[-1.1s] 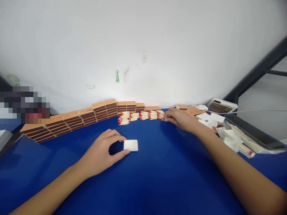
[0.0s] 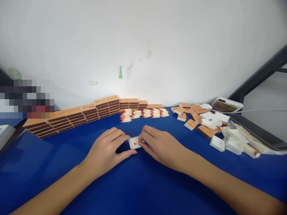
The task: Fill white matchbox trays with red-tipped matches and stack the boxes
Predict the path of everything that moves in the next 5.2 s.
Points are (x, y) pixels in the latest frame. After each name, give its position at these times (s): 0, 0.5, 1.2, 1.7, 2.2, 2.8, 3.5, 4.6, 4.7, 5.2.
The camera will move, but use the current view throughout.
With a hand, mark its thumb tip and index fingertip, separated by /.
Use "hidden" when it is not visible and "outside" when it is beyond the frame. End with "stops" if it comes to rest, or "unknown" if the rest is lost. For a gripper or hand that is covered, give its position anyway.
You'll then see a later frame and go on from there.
white matchbox tray: (135, 143) (137, 145) (136, 145) (148, 140) (146, 141) (145, 143) (140, 145) (139, 142) stops
red-tipped match: (137, 144) (138, 149) (137, 149) (151, 139) (149, 144) hidden hidden hidden hidden hidden
red-tipped match: hidden hidden hidden hidden hidden hidden hidden (155, 120) (153, 120) (139, 144)
right hand: (141, 141)/(141, 142) (143, 141)/(143, 144) (143, 146)/(141, 148) (156, 123)/(158, 126) (150, 135)/(156, 143) (149, 148)/(151, 148) (161, 117)/(160, 118) (159, 118)/(159, 120) (157, 120)/(157, 122) (142, 139)/(143, 141)

